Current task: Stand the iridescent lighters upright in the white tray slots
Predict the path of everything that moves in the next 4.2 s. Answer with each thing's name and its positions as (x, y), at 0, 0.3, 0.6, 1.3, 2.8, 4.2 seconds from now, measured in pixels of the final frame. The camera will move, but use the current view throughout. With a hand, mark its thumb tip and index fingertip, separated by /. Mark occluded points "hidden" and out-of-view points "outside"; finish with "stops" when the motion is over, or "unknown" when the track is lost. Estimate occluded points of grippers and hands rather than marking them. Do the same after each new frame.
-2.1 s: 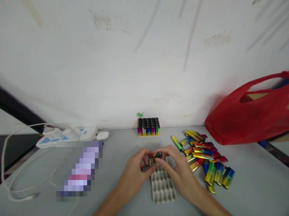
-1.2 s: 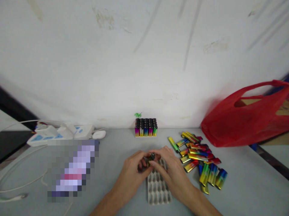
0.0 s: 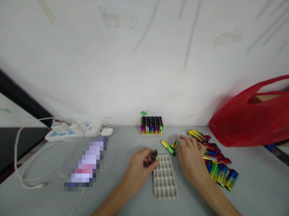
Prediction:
blue-gold iridescent lighter: (176, 143) (176, 143) (175, 146) hidden hidden (172, 148)
green-gold iridescent lighter: (168, 147) (168, 147) (168, 147) (167, 146) (178, 146) (189, 143)
right hand: (181, 145)/(175, 139) (178, 147)/(174, 140) (179, 146)/(178, 144) (170, 150)/(168, 146) (176, 147)/(177, 144) (165, 149)/(165, 149)

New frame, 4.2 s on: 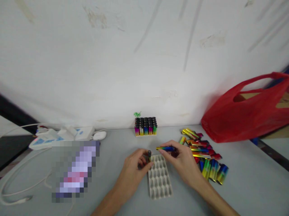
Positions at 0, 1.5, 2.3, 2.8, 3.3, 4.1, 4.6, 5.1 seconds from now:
blue-gold iridescent lighter: (166, 148) (171, 153) (170, 154) (172, 154) (165, 154) (153, 156) stops
left hand: (153, 164)/(152, 156) (153, 162)/(152, 156) (153, 162)/(152, 156) (153, 162)/(152, 156) (153, 163)/(152, 156) (154, 162)/(150, 164) (153, 162)/(148, 165) (153, 162)/(148, 165)
right hand: (160, 150)/(160, 149) (166, 146)/(171, 159) (165, 145)/(168, 160) (167, 146)/(171, 159) unknown

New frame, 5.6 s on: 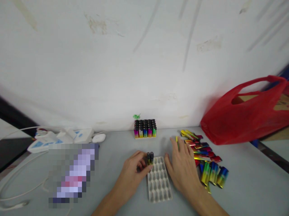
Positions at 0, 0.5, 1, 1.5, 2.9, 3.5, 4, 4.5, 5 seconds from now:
red-gold iridescent lighter: hidden hidden (167, 154) (164, 153) (178, 149) (169, 151) (174, 161) (170, 154) (171, 154)
green-gold iridescent lighter: (177, 141) (171, 142) (183, 147) stops
right hand: (170, 152)/(172, 139) (171, 153)/(171, 140) (174, 154)/(165, 149) (165, 154)/(163, 153) (183, 149)/(179, 148) (167, 147)/(167, 148) (171, 141)/(173, 157) (167, 142)/(166, 161) (167, 143)/(169, 160)

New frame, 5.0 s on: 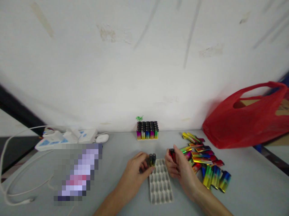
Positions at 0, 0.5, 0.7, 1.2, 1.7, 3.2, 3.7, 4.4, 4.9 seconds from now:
red-gold iridescent lighter: (173, 156) (173, 158) (173, 157) (173, 158) (170, 155) (158, 159) stops
silver-gold iridescent lighter: hidden hidden hidden hidden hidden (188, 137) (188, 137) (186, 137) (176, 140)
right hand: (170, 145)/(171, 162) (168, 151)/(174, 164) (168, 149)/(173, 164) (168, 148)/(173, 165) (171, 146)/(162, 154) (176, 148)/(175, 139) (179, 149)/(183, 138) (178, 146)/(186, 146) (178, 144)/(174, 142)

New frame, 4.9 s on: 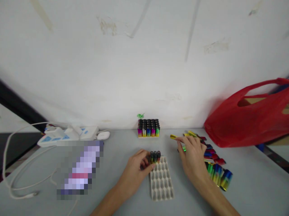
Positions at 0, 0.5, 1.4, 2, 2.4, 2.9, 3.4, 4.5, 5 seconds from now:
silver-gold iridescent lighter: (177, 139) (169, 147) (179, 151) (178, 156) (177, 156) (176, 156) (176, 154) stops
right hand: (179, 142)/(175, 140) (170, 144)/(169, 144) (177, 138)/(171, 148) (172, 141)/(171, 155) (167, 144)/(173, 156) (172, 141)/(169, 157) (174, 139)/(171, 154) (170, 146)/(176, 162) (171, 143)/(174, 158)

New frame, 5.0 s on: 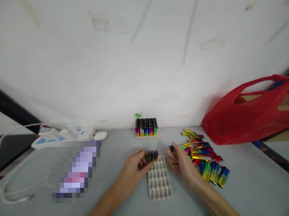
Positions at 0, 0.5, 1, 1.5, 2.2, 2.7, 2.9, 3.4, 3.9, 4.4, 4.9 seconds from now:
silver-gold iridescent lighter: (173, 151) (169, 153) (161, 153) stops
right hand: (169, 141)/(171, 157) (167, 143)/(161, 146) (160, 150)/(157, 149) (164, 147)/(160, 154) (181, 140)/(187, 134) (187, 139)/(193, 137) (189, 139)/(192, 138) (190, 140)/(192, 141) (194, 140)/(191, 136) (193, 141)/(191, 139) (190, 140)/(191, 141)

